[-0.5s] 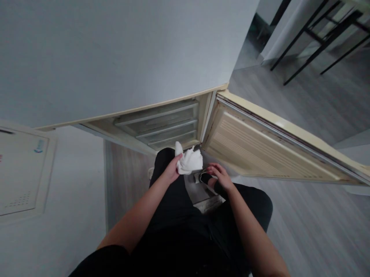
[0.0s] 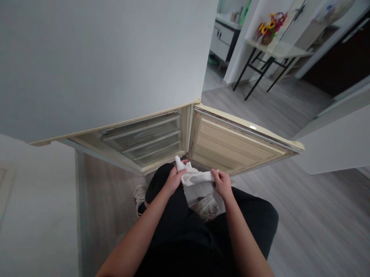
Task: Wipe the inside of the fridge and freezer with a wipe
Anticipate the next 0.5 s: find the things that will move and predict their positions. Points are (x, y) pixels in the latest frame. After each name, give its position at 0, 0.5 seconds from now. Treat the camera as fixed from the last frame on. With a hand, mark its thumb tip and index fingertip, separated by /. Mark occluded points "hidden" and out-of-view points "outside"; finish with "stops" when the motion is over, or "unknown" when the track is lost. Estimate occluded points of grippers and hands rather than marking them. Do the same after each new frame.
left hand: (187, 168)/(186, 160) (204, 185)/(205, 172)
right hand: (212, 169)/(216, 179) (209, 174)/(207, 177)

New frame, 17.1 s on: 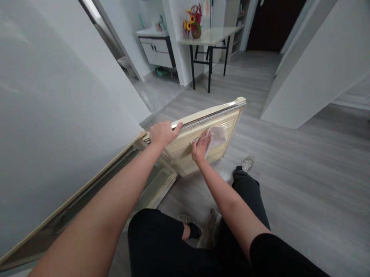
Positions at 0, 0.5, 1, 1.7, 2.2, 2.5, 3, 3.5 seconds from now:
white wipe: (214, 136) (252, 110) (273, 134) (280, 186) (281, 210) (282, 212) (278, 225) (281, 239)
freezer door with cream lining: (199, 140) (199, 143) (205, 154) (208, 169) (207, 176) (207, 175) (208, 183) (209, 188)
small worn gray stool: (210, 229) (210, 229) (210, 229) (210, 229) (221, 246) (228, 258) (223, 261) (232, 273)
left hand: (181, 123)/(169, 128) (182, 124)/(170, 129) (176, 140)/(175, 135) (212, 220)/(210, 209) unknown
right hand: (195, 140)/(204, 131) (250, 118)/(253, 109) (236, 125)/(237, 128) (226, 161)/(237, 157) (222, 174)/(236, 171) (222, 176)/(236, 172) (220, 185)/(234, 179) (216, 191)/(232, 184)

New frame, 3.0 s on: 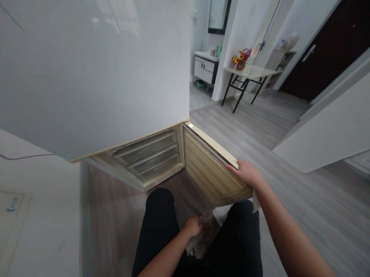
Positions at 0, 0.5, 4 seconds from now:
freezer door with cream lining: (214, 171) (213, 174) (152, 169)
small worn gray stool: (203, 235) (207, 246) (202, 261)
left hand: (203, 226)/(200, 219) (213, 234)/(204, 223) (167, 246)/(161, 241)

